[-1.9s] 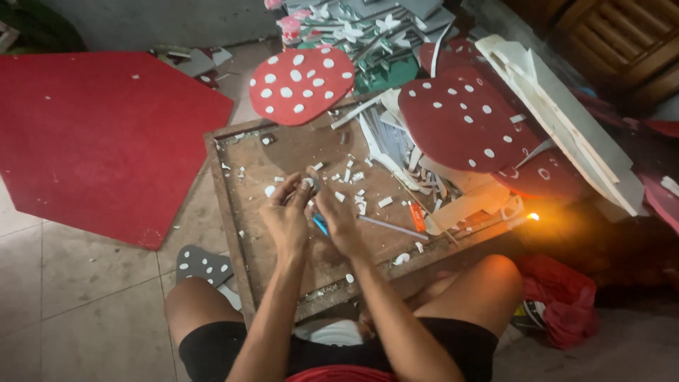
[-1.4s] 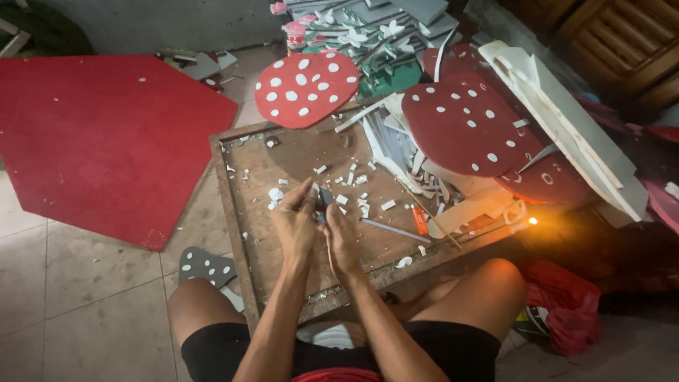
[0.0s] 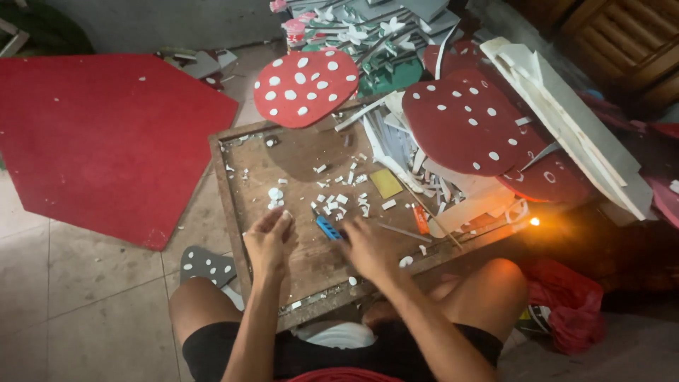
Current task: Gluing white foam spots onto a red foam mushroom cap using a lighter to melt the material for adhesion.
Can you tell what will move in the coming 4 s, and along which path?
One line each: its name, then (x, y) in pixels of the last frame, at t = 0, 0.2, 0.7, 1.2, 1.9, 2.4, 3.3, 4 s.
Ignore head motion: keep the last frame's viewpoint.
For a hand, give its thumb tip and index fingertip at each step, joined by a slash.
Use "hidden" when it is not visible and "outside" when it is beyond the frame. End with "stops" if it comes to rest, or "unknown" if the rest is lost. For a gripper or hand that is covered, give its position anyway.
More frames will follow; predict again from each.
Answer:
blue utility knife: (329, 228) (337, 217) (326, 243) (321, 239) stops
small white foam piece: (286, 214) (289, 220) (305, 220) stops
left hand: (286, 214)/(281, 210) (292, 228)/(287, 218) (307, 225)/(304, 218) stops
right hand: (342, 240)/(344, 224) (343, 229)/(348, 225) (328, 256)/(329, 252) (333, 273)/(327, 236) (328, 270)/(324, 237) (326, 264)/(319, 236) (332, 267)/(325, 232) (329, 269)/(325, 233)

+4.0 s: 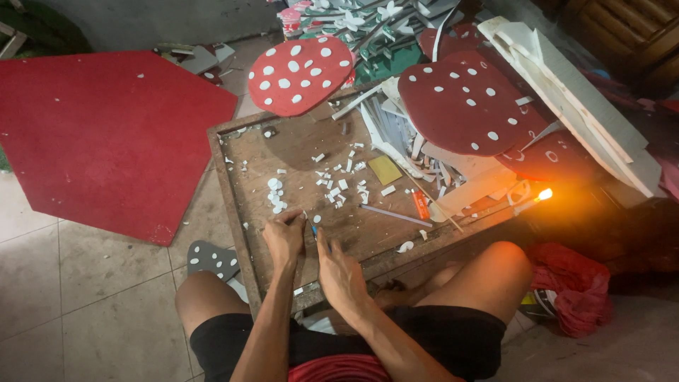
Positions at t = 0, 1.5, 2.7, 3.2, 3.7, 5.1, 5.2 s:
blue utility knife: (315, 230) (350, 226) (348, 223) (340, 214) (351, 228) stops
left hand: (300, 219)/(299, 213) (310, 234)/(309, 225) (303, 229)/(304, 219) (284, 209)/(287, 203) (283, 213)/(287, 202) (280, 203)/(280, 201) (294, 201)/(293, 202)
right hand: (327, 264)/(321, 228) (355, 243)/(355, 222) (352, 233)/(354, 223) (343, 230)/(343, 212) (407, 194)/(410, 204) (387, 174)/(391, 171) (378, 180)/(382, 180)

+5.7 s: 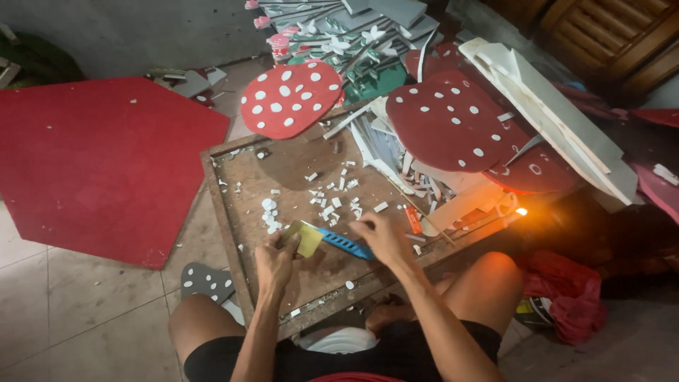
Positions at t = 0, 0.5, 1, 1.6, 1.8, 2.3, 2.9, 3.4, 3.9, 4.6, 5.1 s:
blue utility knife: (342, 243) (330, 239) (335, 238) (369, 191) (388, 198) stops
yellow-backed dark sandpaper square: (303, 239) (302, 241) (299, 244) (302, 248) (304, 247) (310, 250) (315, 240) (325, 239) (312, 232) (320, 247) (316, 243)
left hand: (298, 237)/(297, 233) (294, 237)/(297, 236) (290, 240)/(292, 238) (292, 243)/(294, 242) (296, 242)/(296, 240) (294, 240)/(298, 241) (298, 238)/(307, 237) (311, 245)/(309, 241) (303, 242)/(307, 245) (307, 244)/(311, 241) (302, 250)/(295, 236)
right hand: (347, 227)/(354, 229) (343, 245)/(345, 236) (339, 249)/(342, 233) (368, 198)/(375, 189) (347, 220)/(355, 226) (328, 252)/(334, 256) (326, 241)/(323, 241) (342, 234)/(338, 231) (420, 202)/(423, 201) (413, 206)/(416, 209) (422, 194)/(423, 198)

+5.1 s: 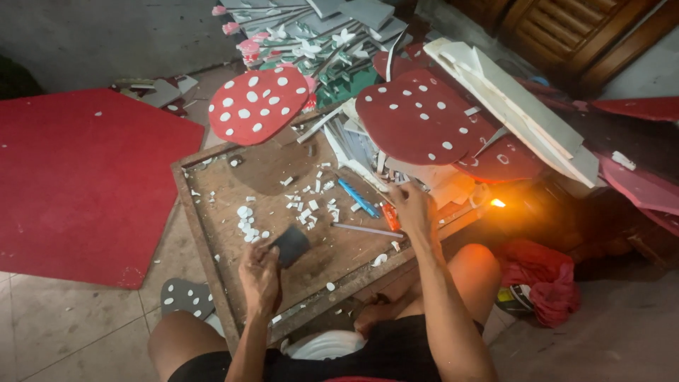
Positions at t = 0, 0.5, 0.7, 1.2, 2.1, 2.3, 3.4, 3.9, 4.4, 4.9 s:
yellow-backed dark sandpaper square: (290, 245) (276, 237) (277, 239) (283, 242) (287, 242) (285, 239) (224, 189) stops
white oval foam spot: (330, 285) (330, 285) (328, 284) (337, 242) (333, 225) (325, 236) hidden hidden hidden hidden
bunch of white foam offcuts: (309, 204) (309, 204) (309, 204) (309, 204) (309, 204) (309, 204) (309, 204) (319, 190) (328, 189) (310, 178)
left hand: (276, 253)/(269, 240) (262, 247)/(259, 240) (262, 247)/(260, 240) (267, 246)/(266, 240) (273, 249)/(272, 241) (273, 249)/(267, 243) (225, 196)/(209, 182) (325, 196)/(294, 194) (309, 168)/(297, 172) (317, 235)/(299, 218)
right hand: (392, 189)/(394, 194) (346, 257)/(349, 262) (327, 287)/(334, 281) (336, 245)/(334, 240) (338, 231)/(333, 223) (336, 233)/(328, 229) (337, 204)/(333, 202) (346, 208)/(343, 205) (349, 229)/(342, 223) (356, 197)/(359, 210)

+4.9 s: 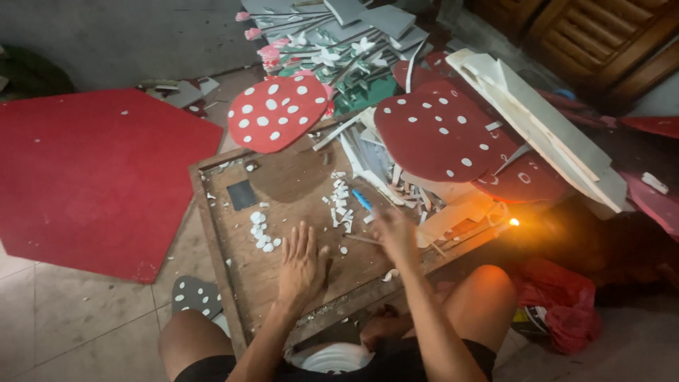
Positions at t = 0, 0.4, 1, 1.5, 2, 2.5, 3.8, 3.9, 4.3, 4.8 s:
dark red foam mushroom cap with white spots: (433, 136) (429, 137) (433, 132) (406, 175) (345, 228) (351, 265) (337, 268) (331, 265) (322, 260) (323, 259)
left hand: (328, 249)/(312, 230) (297, 245)/(277, 222) (327, 268)/(318, 257) (341, 257)/(337, 248) (221, 227)/(226, 222) (248, 267)/(248, 258) (243, 233)/(244, 222) (237, 236)/(240, 232) (224, 247)/(222, 245) (235, 246)/(231, 243)
right hand: (370, 212)/(372, 224) (427, 165)/(412, 174) (432, 187)/(432, 196) (432, 227)/(432, 236) (397, 263)/(394, 264) (421, 281)/(408, 275) (398, 278)/(391, 278) (390, 278)/(383, 275) (383, 267)/(377, 267) (403, 257)/(404, 256)

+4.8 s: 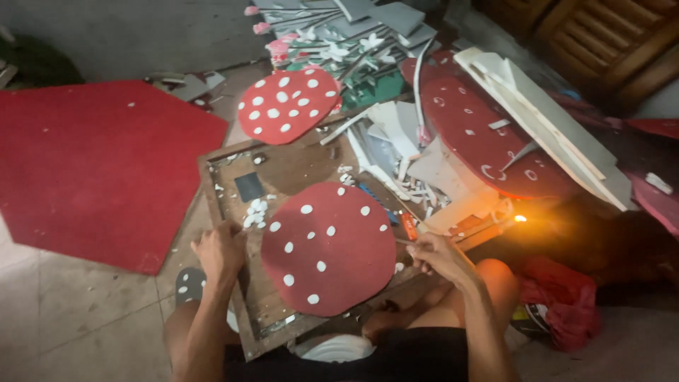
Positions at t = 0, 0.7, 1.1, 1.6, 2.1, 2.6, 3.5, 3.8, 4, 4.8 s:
white oval foam spot: hidden (327, 236) (287, 242) (281, 240) (294, 237) (310, 239) (335, 229) (320, 230) (321, 228) (358, 229)
thin wooden stick: (423, 227) (423, 227) (423, 227) (423, 227) (423, 227) (423, 227) (423, 227) (426, 223) (428, 220) (439, 206)
left hand: (245, 236)/(241, 234) (326, 240)/(325, 238) (287, 245)/(287, 241) (282, 243)/(283, 240) (294, 241)/(293, 236) (308, 244)/(310, 239) (337, 233)/(335, 227) (318, 235)/(319, 228) (321, 234)/(321, 227) (359, 233)/(360, 228)
right hand: (411, 251)/(412, 251) (409, 221)/(410, 216) (368, 204)/(375, 207) (354, 208)/(361, 220) (425, 220)/(427, 219) (389, 217)/(395, 225) (350, 235)/(349, 230) (420, 213)/(419, 206) (426, 204)/(429, 206) (441, 215)/(435, 220)

